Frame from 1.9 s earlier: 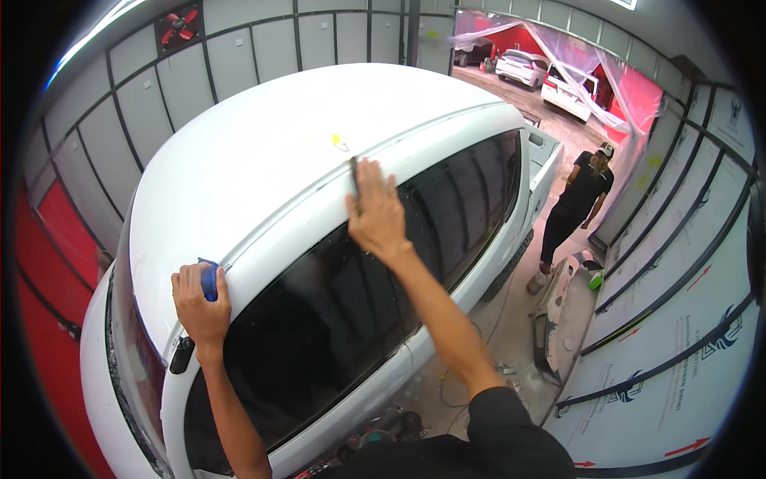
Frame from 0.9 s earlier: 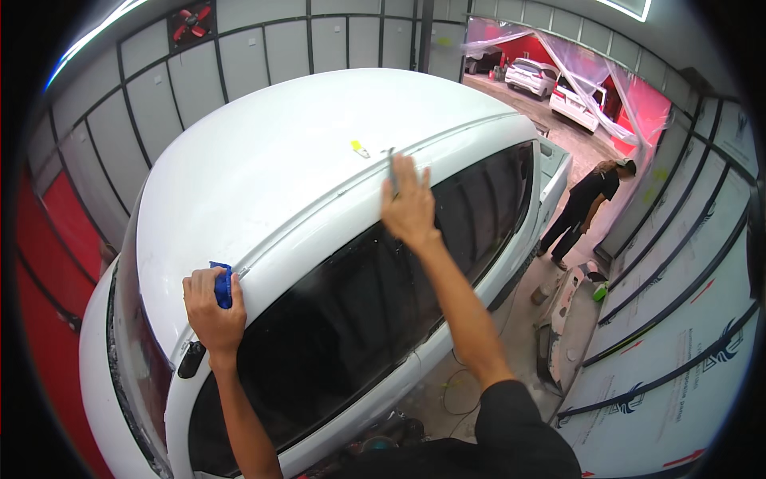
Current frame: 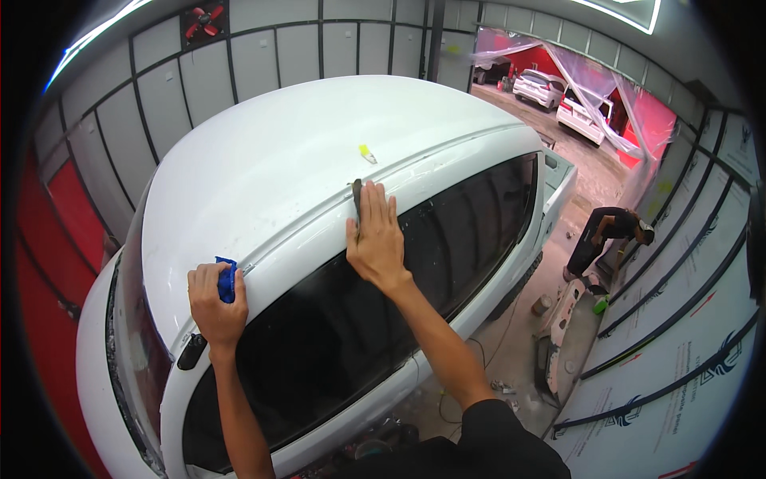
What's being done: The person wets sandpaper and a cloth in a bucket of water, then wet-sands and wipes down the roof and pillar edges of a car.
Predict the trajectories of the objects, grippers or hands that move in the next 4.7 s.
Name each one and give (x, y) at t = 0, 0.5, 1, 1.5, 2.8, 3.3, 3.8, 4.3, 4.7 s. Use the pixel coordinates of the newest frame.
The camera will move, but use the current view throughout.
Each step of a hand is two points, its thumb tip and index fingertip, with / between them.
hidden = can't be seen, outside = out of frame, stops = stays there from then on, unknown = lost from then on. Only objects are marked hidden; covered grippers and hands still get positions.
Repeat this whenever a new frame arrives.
dark grey sandpaper: (358, 200) (393, 165) (325, 204) (324, 215) (336, 207) (384, 176) (345, 200) (372, 179) (407, 163)
right hand: (362, 210)/(381, 180) (375, 186)/(398, 166) (328, 217)/(354, 188) (328, 231)/(347, 198) (318, 231)/(346, 201) (363, 198)/(389, 174) (335, 219)/(363, 189) (358, 202)/(383, 174) (383, 185)/(406, 163)

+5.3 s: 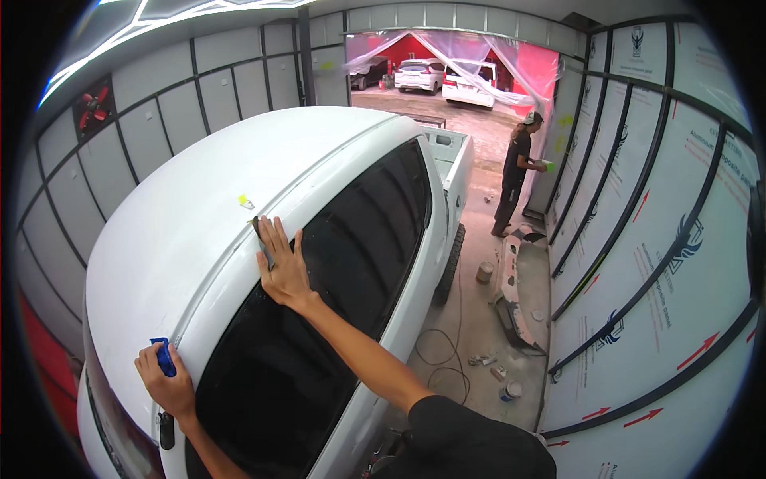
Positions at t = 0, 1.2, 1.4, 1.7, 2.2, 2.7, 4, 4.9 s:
dark grey sandpaper: (260, 236) (299, 188) (270, 235) (302, 199) (265, 233) (312, 185) (276, 232) (285, 209)
right hand: (263, 243)/(270, 213) (286, 209)/(303, 187) (268, 247)/(280, 214) (284, 219)/(303, 194) (268, 244)/(278, 210) (301, 200)/(314, 179) (272, 245)/(286, 210) (260, 233)/(289, 211)

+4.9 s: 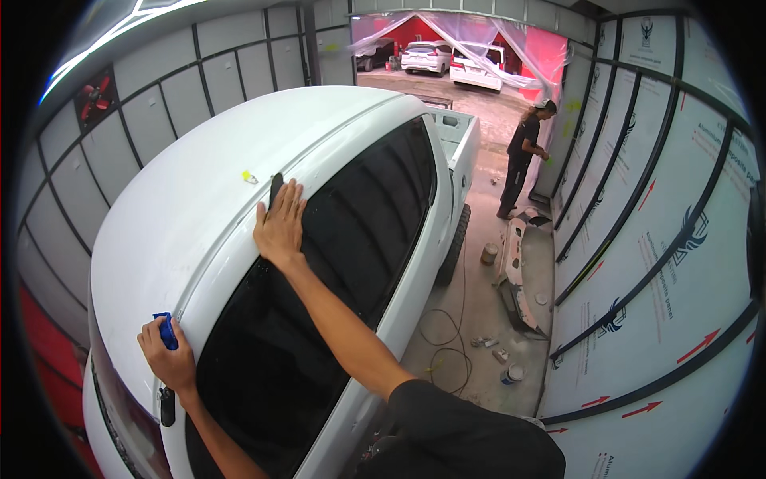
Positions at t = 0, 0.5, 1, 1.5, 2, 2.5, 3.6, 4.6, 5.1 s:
dark grey sandpaper: (275, 190) (208, 260) (234, 220) (241, 213) (210, 263) (255, 206) (285, 181) (280, 199) (277, 201)
right hand: (251, 215)/(279, 192) (211, 273)/(222, 234) (231, 238)/(246, 205) (229, 244)/(245, 213) (216, 272)/(223, 235) (246, 226)/(253, 200) (282, 206)/(284, 177) (269, 216)/(292, 193) (255, 220)/(284, 199)

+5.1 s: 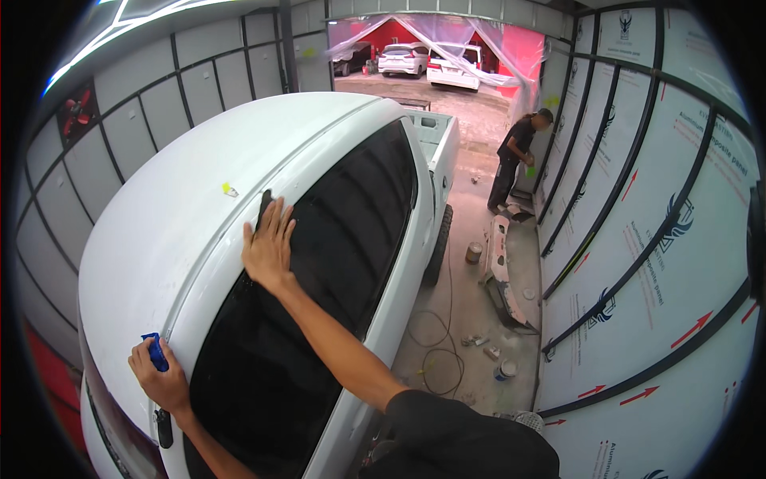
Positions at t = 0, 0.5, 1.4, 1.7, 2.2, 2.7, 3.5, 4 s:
dark grey sandpaper: (263, 208) (247, 214) (252, 217) (272, 193) (233, 245) (252, 213) (247, 205) (214, 272)
right hand: (241, 229)/(270, 206) (233, 230)/(263, 207) (233, 233)/(266, 214) (243, 217)/(274, 199) (225, 255)/(254, 225) (240, 236)/(260, 204) (237, 226)/(249, 199) (219, 273)/(225, 237)

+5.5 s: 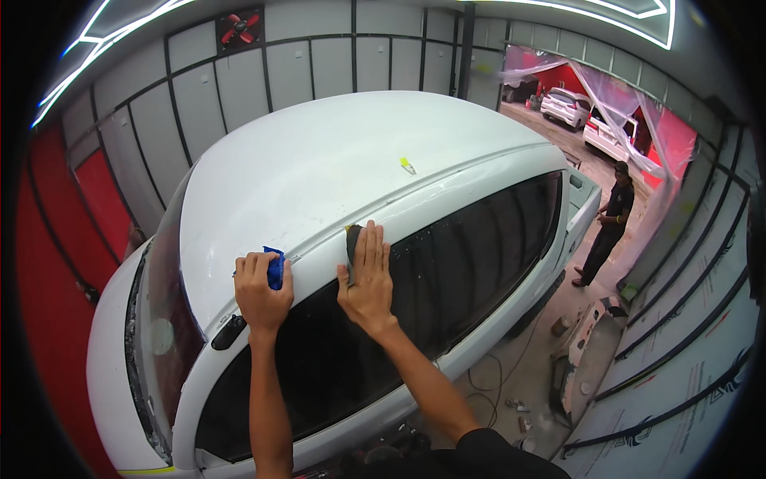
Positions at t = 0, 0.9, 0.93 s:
dark grey sandpaper: (353, 247) (434, 209) (418, 217)
right hand: (352, 250)/(379, 218) (402, 222)/(436, 204) (402, 221)/(436, 205)

